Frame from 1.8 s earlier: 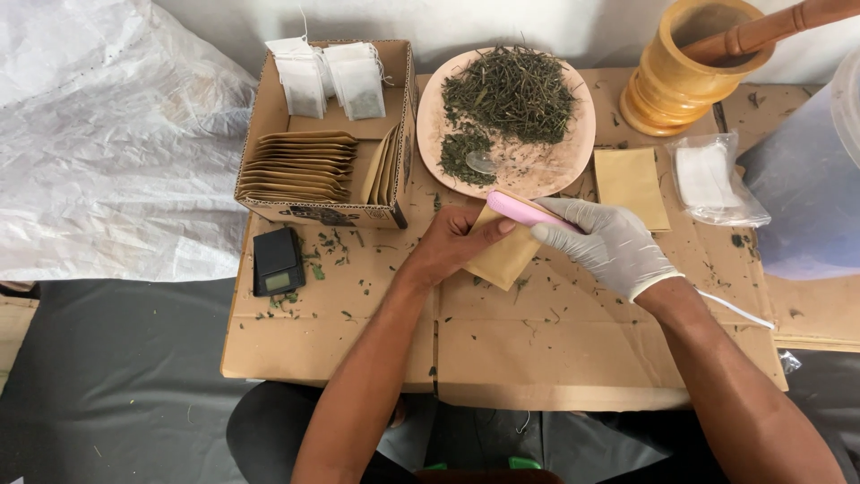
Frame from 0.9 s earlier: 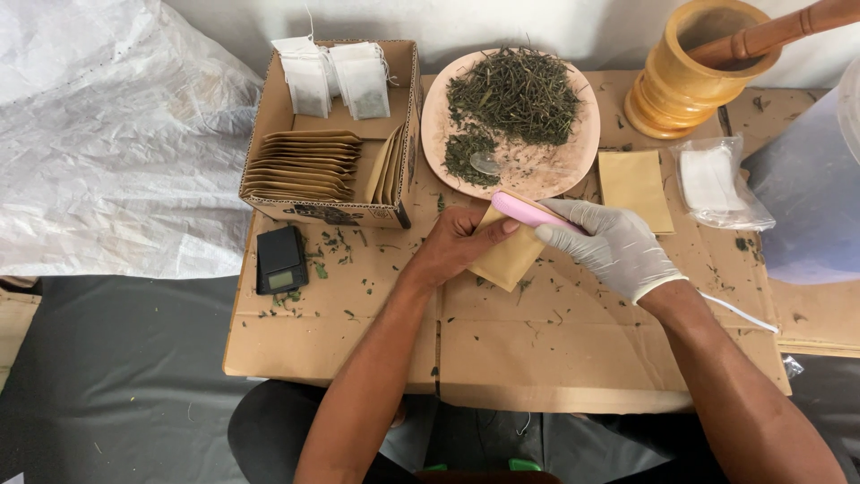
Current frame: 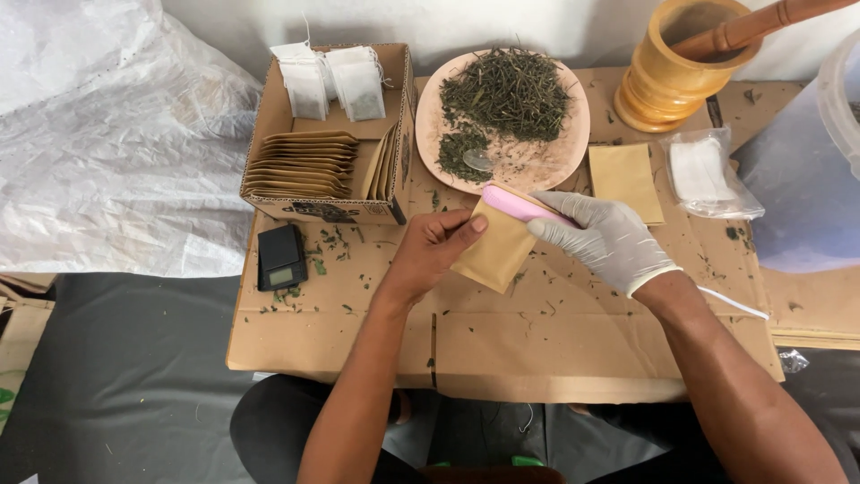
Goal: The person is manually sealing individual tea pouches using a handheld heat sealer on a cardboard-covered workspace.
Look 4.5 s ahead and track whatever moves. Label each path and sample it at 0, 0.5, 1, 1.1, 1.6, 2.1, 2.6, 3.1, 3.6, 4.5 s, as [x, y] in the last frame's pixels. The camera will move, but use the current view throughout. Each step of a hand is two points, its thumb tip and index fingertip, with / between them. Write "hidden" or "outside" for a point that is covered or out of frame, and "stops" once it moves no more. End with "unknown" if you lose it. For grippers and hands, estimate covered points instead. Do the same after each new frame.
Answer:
pink handheld heat sealer: [529, 211] [567, 203] [537, 253] [536, 253] [535, 253] [536, 251] [540, 248] stops
brown paper pouch: [496, 247] [438, 218] [311, 126] [331, 126] [368, 134] hidden hidden hidden hidden hidden
left hand: [482, 223]/[492, 220] [417, 210]/[428, 203] [292, 107]/[291, 84] [315, 109]/[313, 87] [359, 130]/[358, 110] [378, 142]/[372, 138] [373, 149]/[375, 157] [412, 125]/[382, 156] [428, 138]/[377, 134] [357, 97]/[355, 141]
right hand: [526, 224]/[536, 194] [563, 224]/[560, 171] [530, 277]/[534, 239] [530, 277]/[533, 239] [532, 276]/[538, 239] [532, 275]/[538, 237] [537, 272]/[541, 234] [536, 274]/[544, 234] [537, 273]/[544, 230] [538, 272]/[540, 224]

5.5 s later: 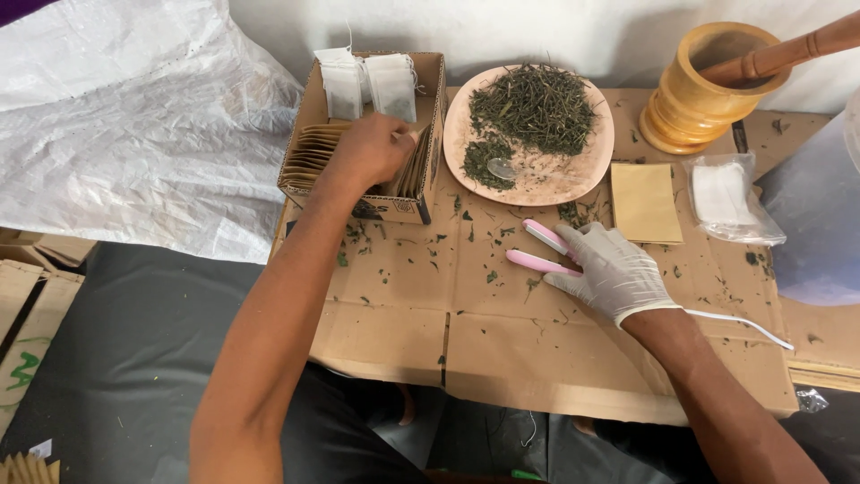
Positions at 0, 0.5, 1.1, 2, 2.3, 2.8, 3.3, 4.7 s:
white tea bag with string: [344, 89] [343, 90] [342, 62] [348, 64] [378, 55] [521, 169] [545, 210] [498, 221]
left hand: [415, 135]/[406, 128] [328, 80]/[336, 76] [410, 104]/[365, 89] [363, 92]/[363, 94] [361, 62]/[362, 71] [505, 182]/[493, 195] [548, 238]/[542, 232] [493, 225]/[480, 169]
right hand: [552, 281]/[560, 234] [563, 257]/[577, 222] [640, 263]/[635, 228] [636, 264]/[634, 233] [643, 252]/[636, 221] [585, 209]/[573, 198] [547, 218]/[543, 221] [567, 246]/[588, 214]

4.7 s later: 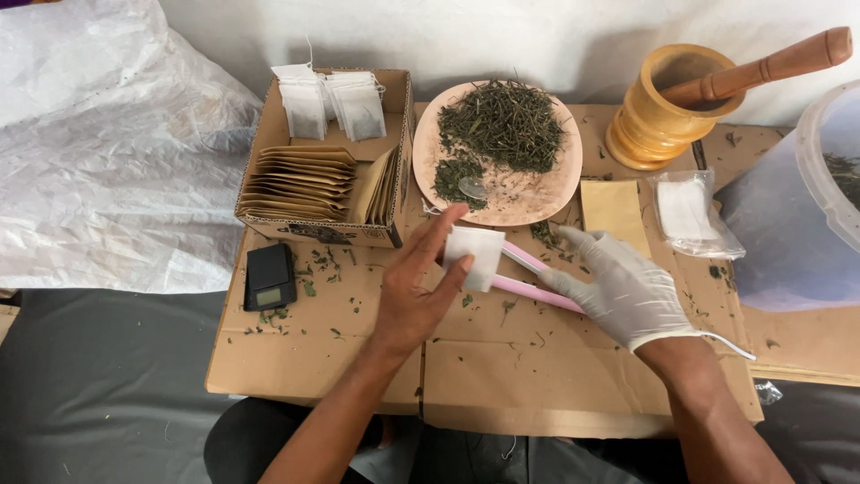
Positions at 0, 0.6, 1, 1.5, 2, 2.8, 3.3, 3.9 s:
pink handheld heat sealer: [539, 281] [549, 269] [579, 282] [540, 293] [534, 293] stops
white tea bag with string: [473, 257] [469, 255] [490, 271] [510, 293] [510, 294] [512, 297] [508, 288] [504, 287]
left hand: [467, 260]/[451, 203] [466, 263]/[454, 207] [485, 279]/[481, 226] [505, 299]/[506, 251] [510, 300]/[511, 255] [512, 301]/[509, 248] [509, 308]/[511, 258] [505, 309]/[507, 262]
right hand: [543, 274]/[562, 238] [539, 285]/[551, 250] [577, 302]/[556, 260] [546, 312]/[533, 272] [536, 312]/[527, 271] [535, 310]/[530, 273] stops

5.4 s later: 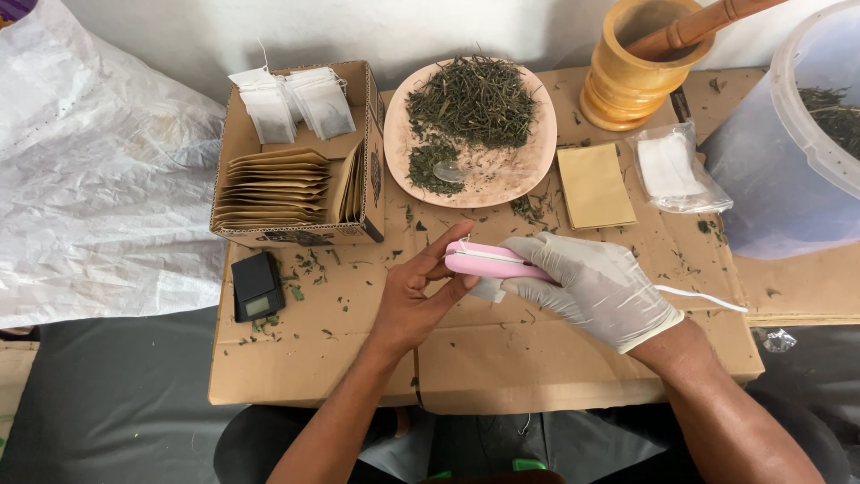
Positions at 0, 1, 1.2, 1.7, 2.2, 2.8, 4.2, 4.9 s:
pink handheld heat sealer: [501, 265] [504, 260] [504, 260] [503, 259] [503, 258] [503, 255] [504, 250] [499, 245]
left hand: [476, 281]/[464, 222] [484, 273]/[488, 258] [479, 272]/[484, 278] [485, 275]/[489, 272] [486, 279]/[490, 274] [487, 287]/[488, 281] [488, 278]/[493, 266] [477, 259]/[483, 258]
right hand: [512, 286]/[508, 250] [507, 280]/[505, 249] [502, 280]/[500, 252] [497, 277]/[500, 250] [496, 278]/[499, 252] [499, 269]/[501, 248] [501, 266]/[498, 252] [491, 257]/[495, 240]

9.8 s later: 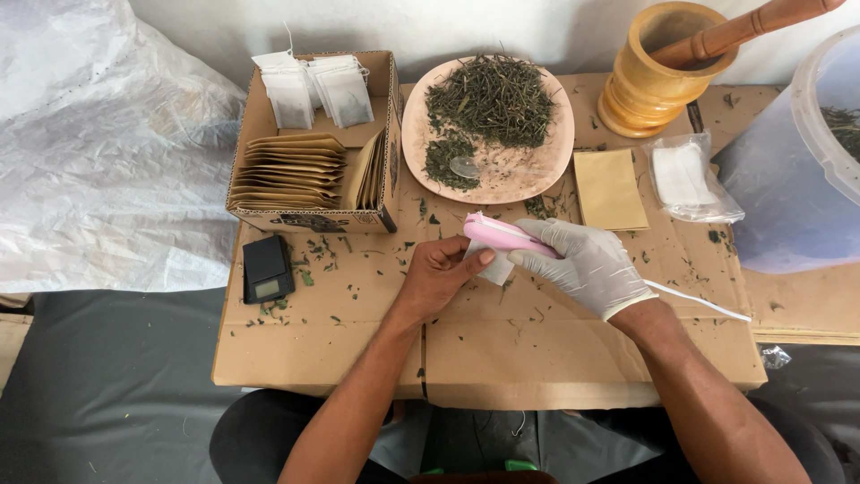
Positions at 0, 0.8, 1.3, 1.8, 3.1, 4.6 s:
pink handheld heat sealer: [512, 238] [512, 237] [511, 237] [510, 238] [524, 224] [505, 274]
white tea bag with string: [490, 261] [490, 260] [491, 260] [491, 261] [430, 209] [449, 214]
left hand: [486, 257]/[487, 256] [491, 252]/[492, 255] [483, 255]/[485, 257] [484, 254]/[488, 257] [427, 216]/[435, 214] [449, 221]/[450, 219]
right hand: [508, 258]/[513, 225] [510, 257]/[515, 227] [509, 258]/[514, 227] [508, 258]/[513, 226] [517, 247]/[525, 203] [485, 296]/[493, 242]

